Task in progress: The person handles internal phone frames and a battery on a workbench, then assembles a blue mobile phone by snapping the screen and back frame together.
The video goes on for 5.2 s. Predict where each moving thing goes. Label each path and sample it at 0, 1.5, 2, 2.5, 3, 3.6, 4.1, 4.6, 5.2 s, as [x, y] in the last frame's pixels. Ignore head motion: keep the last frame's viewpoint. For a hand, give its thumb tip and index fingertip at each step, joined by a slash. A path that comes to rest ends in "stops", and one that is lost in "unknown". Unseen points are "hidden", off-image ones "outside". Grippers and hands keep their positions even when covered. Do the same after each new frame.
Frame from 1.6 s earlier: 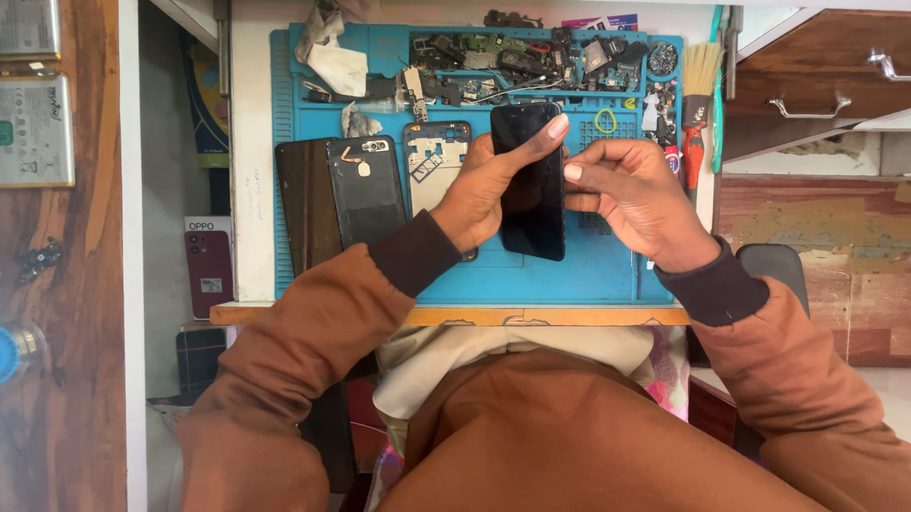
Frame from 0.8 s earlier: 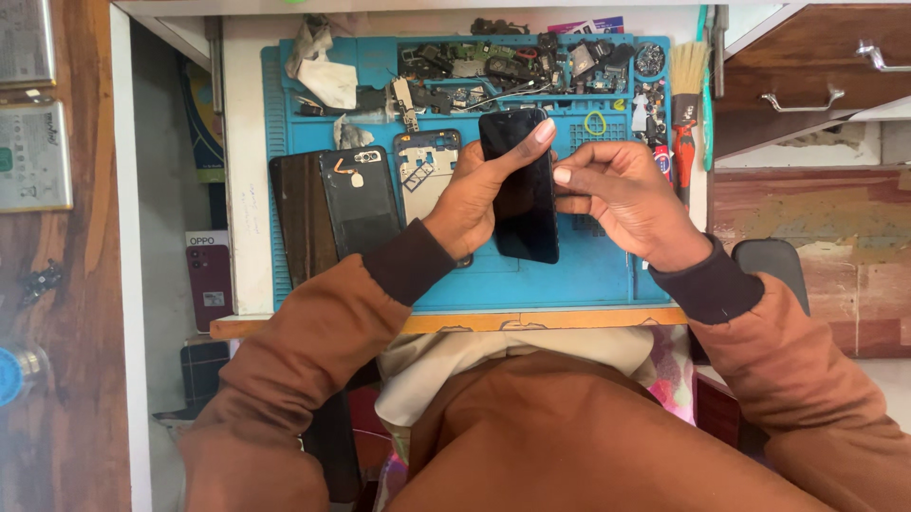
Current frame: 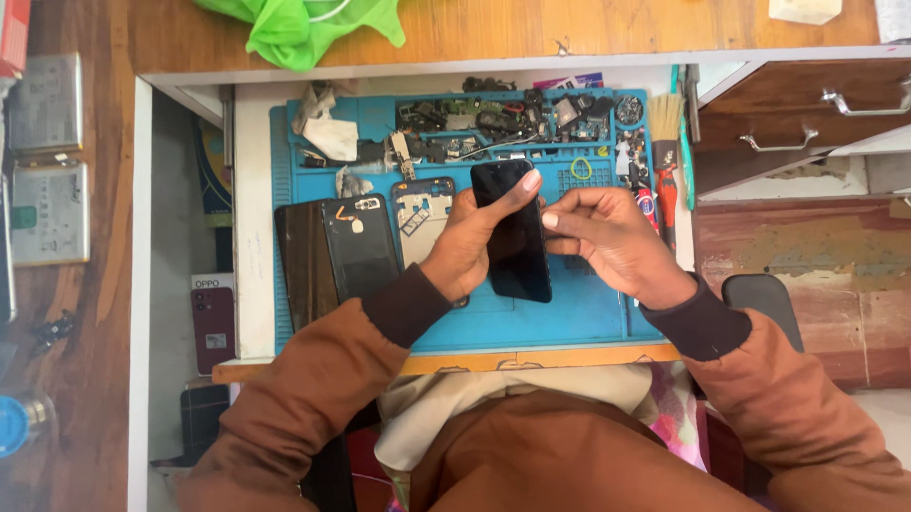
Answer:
OPPO phone with exposed battery: [512, 230] [517, 233] [517, 219] [529, 205] [548, 254] [519, 236] [512, 242] stops
small black SIM tray: [413, 223] [413, 223] [413, 223] [413, 223] [413, 223] [413, 223] [413, 223] [400, 226] [396, 245]
left hand: [530, 183]/[528, 195] [534, 185]/[531, 196] [515, 169]/[522, 173] [517, 167]/[528, 174] [532, 208]/[569, 205] [390, 104]/[389, 95] [384, 160]/[379, 152] [409, 243]/[397, 216] [405, 245]/[403, 238]
right hand: [556, 217]/[552, 218] [558, 220]/[552, 221] [563, 207]/[550, 204] [552, 220]/[536, 190] [564, 271]/[516, 246] [524, 243]/[526, 222] [512, 243]/[550, 246] [511, 240]/[555, 250] [525, 220]/[559, 246]

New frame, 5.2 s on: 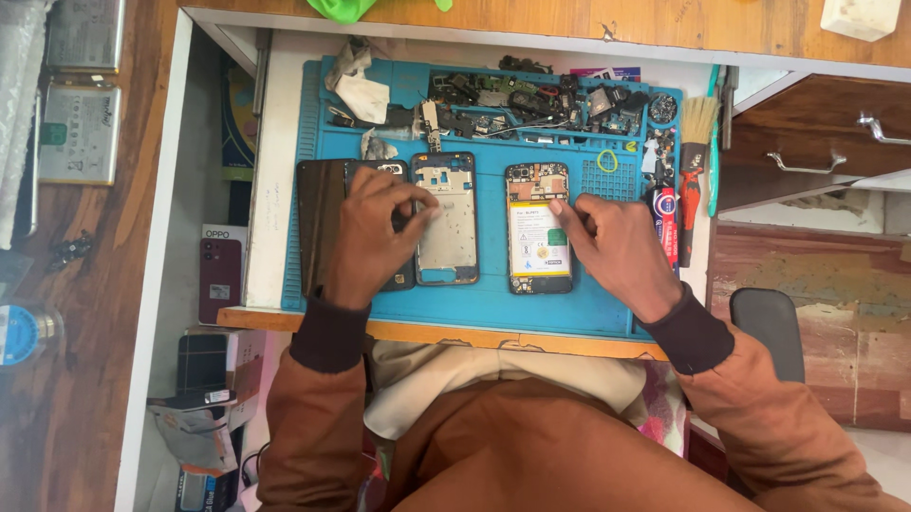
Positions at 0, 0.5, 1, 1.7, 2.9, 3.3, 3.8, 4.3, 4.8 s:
blue phone frame with metal plate: [446, 219] [446, 219] [450, 217] [457, 208] [459, 194] [465, 187] [452, 188] [496, 200] [499, 197]
small black SIM tray: [423, 213] [448, 241] [452, 240] [464, 241] hidden hidden hidden hidden hidden
left hand: [432, 215]/[431, 208] [444, 243]/[431, 214] [488, 262]/[433, 192] [473, 254]/[449, 209] [436, 243]/[437, 199] [432, 240]/[437, 194] [433, 235]/[426, 191] [491, 245]/[485, 216] [474, 238]/[468, 207]
right hand: [556, 206]/[585, 237] [558, 206]/[588, 242] [557, 208]/[581, 242] [557, 209]/[582, 243] [556, 209]/[581, 241] [556, 208]/[582, 241] [554, 209]/[579, 240] [546, 228]/[534, 210] [510, 243]/[509, 207]

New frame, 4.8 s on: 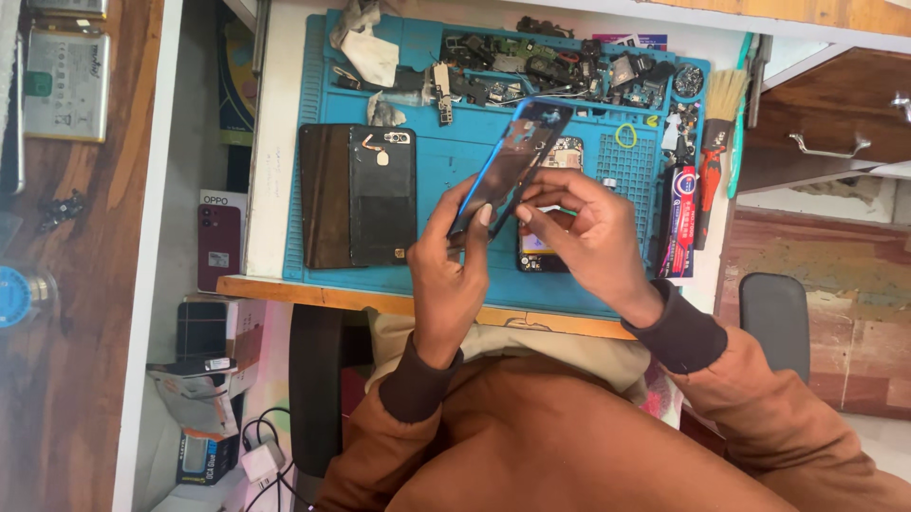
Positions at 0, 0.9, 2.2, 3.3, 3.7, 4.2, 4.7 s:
blue phone frame with metal plate: [510, 171] [507, 166] [484, 159] [465, 179] [308, 214] [280, 222] [282, 224]
left hand: [487, 212]/[480, 178] [478, 219]/[476, 182] [489, 220]/[473, 166] [484, 240]/[463, 203] [315, 225]/[320, 219] [262, 235]/[273, 220] [261, 233]/[276, 220]
right hand: [523, 219]/[524, 180] [509, 241]/[499, 196] [523, 246]/[519, 219] [513, 250]/[500, 234] [486, 282]/[481, 267] [509, 189]/[498, 172] [468, 163]/[452, 160]

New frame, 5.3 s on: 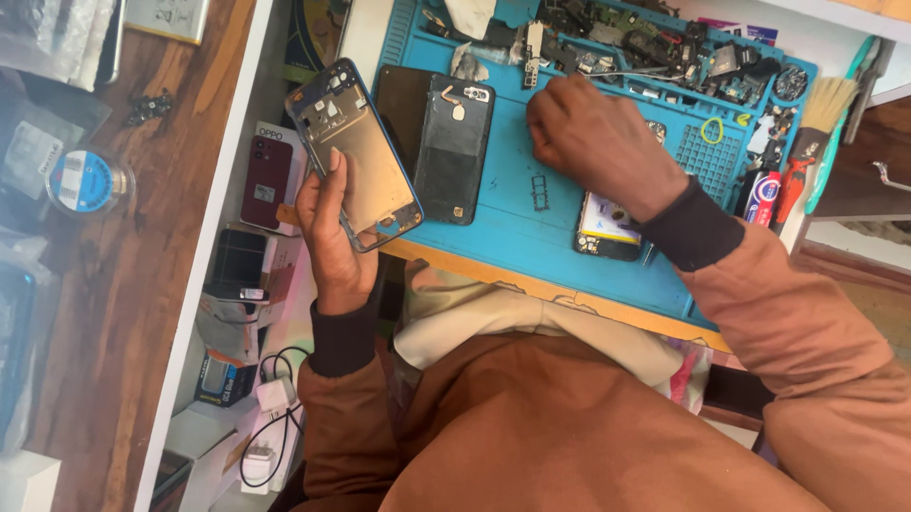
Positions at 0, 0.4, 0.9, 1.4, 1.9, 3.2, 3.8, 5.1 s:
OPPO phone with exposed battery: [616, 192] [616, 192] [616, 192] [616, 192] [621, 196] [668, 201] [643, 187] [631, 192]
blue phone frame with metal plate: [354, 156] [383, 156] [549, 166] [569, 158] [527, 153] [480, 147] [499, 147] [530, 154]
left hand: [333, 163]/[344, 154] [371, 163]/[387, 156] [557, 179]/[552, 130] [575, 195]/[588, 175] [549, 179]/[551, 168] [480, 161]/[486, 167] [503, 168]/[503, 172] [547, 176]/[540, 177]
right hand: [540, 127]/[548, 115] [697, 86]/[697, 92] [607, 206]/[596, 202] [598, 199]/[627, 142] [616, 215]/[692, 171] [686, 211]/[709, 191] [651, 222]/[670, 162] [612, 224]/[666, 176]

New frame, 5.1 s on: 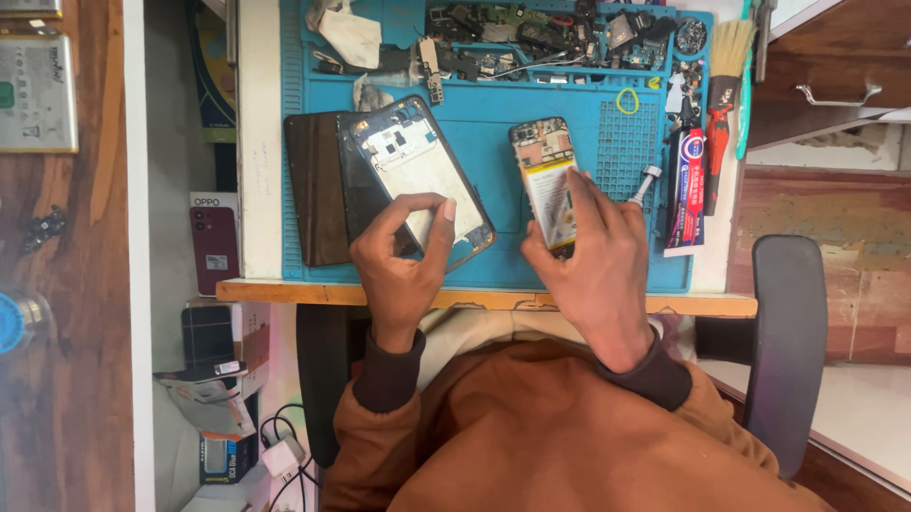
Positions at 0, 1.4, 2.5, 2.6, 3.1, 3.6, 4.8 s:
blue phone frame with metal plate: [424, 185] [485, 194] [513, 194] [527, 195] [548, 201] [550, 211] [547, 188]
left hand: [448, 203]/[443, 204] [504, 218]/[503, 206] [529, 231]/[479, 192] [536, 232]/[490, 195] [543, 255]/[546, 238] [550, 253]/[573, 251] [562, 265]/[552, 210]
right hand: [536, 230]/[574, 169] [523, 225]/[530, 207] [556, 194]/[562, 187] [553, 192]/[562, 190] [563, 192]/[562, 199] [562, 192]/[570, 192] [569, 178]/[565, 168]

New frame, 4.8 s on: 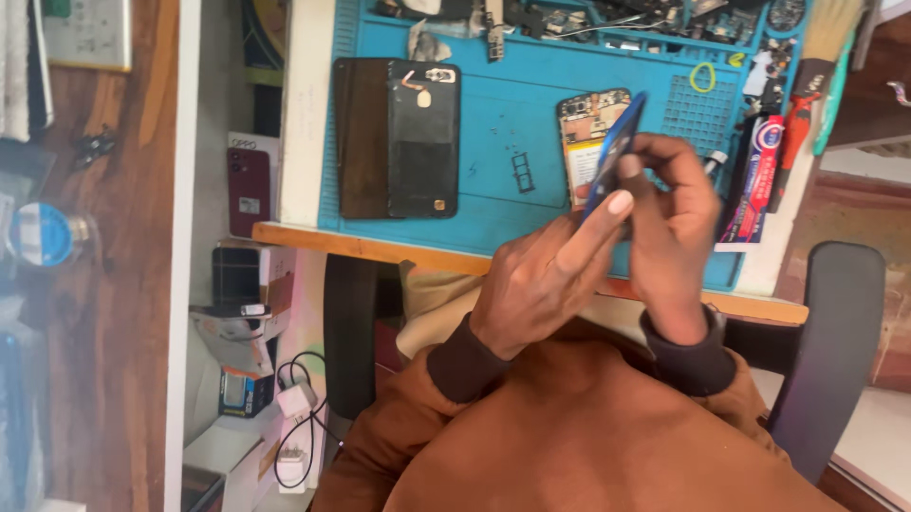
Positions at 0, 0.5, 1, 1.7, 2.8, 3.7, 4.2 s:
blue phone frame with metal plate: [609, 168] [727, 170] [720, 165] [735, 157] [543, 186] [517, 186] [522, 190]
black phone back cover: [424, 139] [422, 157] [417, 161] [381, 165] [442, 155] stops
left hand: [611, 254]/[617, 192] [466, 194]/[395, 128] [448, 187]/[350, 118] [350, 163]/[307, 119] [559, 183]/[541, 162] [531, 180]/[517, 162] [539, 184]/[525, 166]
right hand: [633, 160]/[629, 149] [708, 154]/[714, 120] [705, 155]/[714, 122] [726, 148]/[736, 124] [672, 165]/[728, 124] [729, 214]/[779, 192] [771, 87]/[775, 74]

